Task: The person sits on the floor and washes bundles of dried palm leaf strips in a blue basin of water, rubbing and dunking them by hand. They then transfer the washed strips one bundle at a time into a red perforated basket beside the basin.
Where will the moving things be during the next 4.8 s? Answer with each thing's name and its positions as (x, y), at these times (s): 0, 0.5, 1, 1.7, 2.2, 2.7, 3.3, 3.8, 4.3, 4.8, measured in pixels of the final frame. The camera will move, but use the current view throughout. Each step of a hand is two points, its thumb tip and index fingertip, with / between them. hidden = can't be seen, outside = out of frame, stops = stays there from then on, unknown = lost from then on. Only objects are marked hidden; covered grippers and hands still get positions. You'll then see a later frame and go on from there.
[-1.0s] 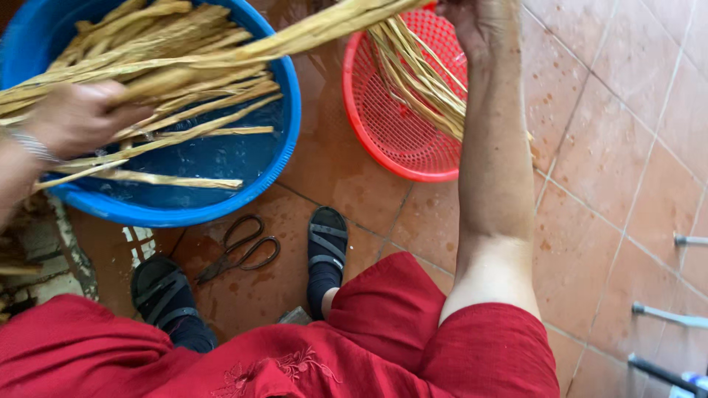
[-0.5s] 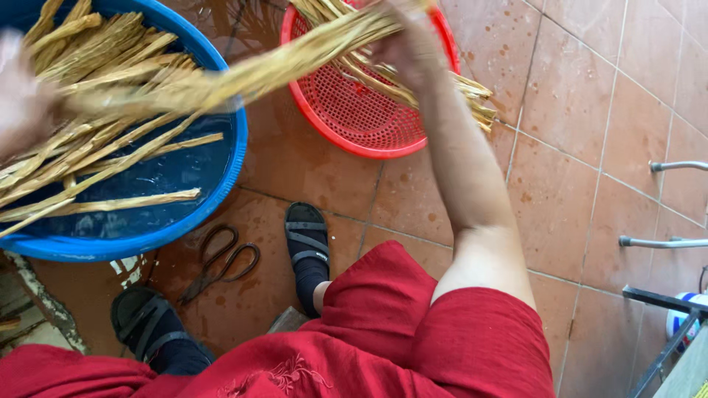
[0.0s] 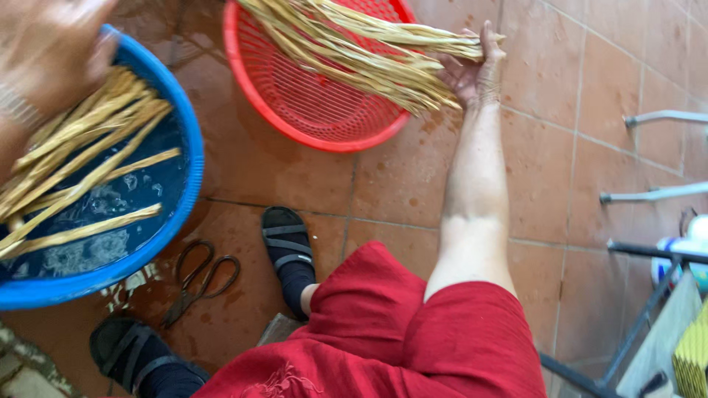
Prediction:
bundle of dried palm leaf strips: (360, 24) (315, 38) stops
dried palm leaf strip: hidden hidden hidden (49, 134) (74, 144) (105, 130) (121, 179) (122, 222) (156, 189) (102, 248)
dried palm leaf strip: hidden hidden hidden hidden hidden hidden hidden (24, 180) (40, 203) (87, 173)
left hand: (103, 53)/(107, 19) (57, 226)/(60, 209) (144, 148)/(129, 145) (131, 96)/(158, 108) (138, 111)/(141, 120) (78, 154)/(74, 162) (55, 221)/(44, 230) (133, 115)/(131, 119) (159, 54)/(165, 73) (194, 55)/(185, 59)
right hand: (490, 23)/(468, 29) (465, 57)/(487, 58) (260, 24)/(267, 17) (131, 79)/(123, 91) outside outside (206, 11)/(203, 21) (175, 58)/(169, 64) (158, 18)/(151, 29) outside

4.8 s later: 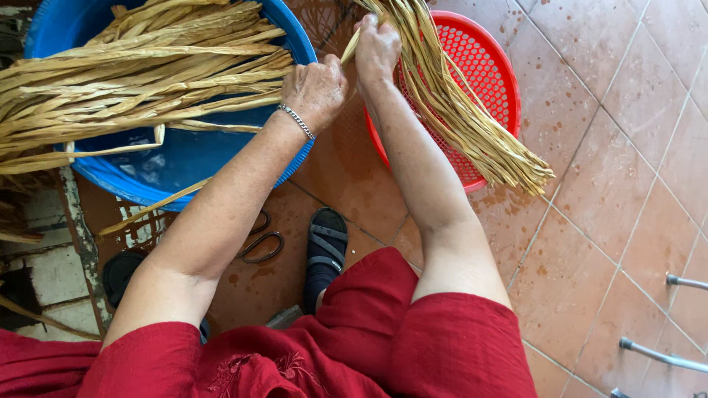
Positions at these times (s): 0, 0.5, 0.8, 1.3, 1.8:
dried palm leaf strip: (194, 188) (367, 93) (355, 117) (315, 133) (272, 168)
dried palm leaf strip: (216, 126) (228, 141) (310, 135) (315, 119) (293, 141)
left hand: (343, 76)/(332, 76) (323, 119)/(314, 118) (290, 147)/(279, 150) (199, 183)/(197, 179) (268, 138)/(265, 134)
right hand: (375, 0)/(362, 15) outside/(454, 12) (504, 14)/(490, 16) (497, 15)/(486, 12) (347, 24)/(345, 30)

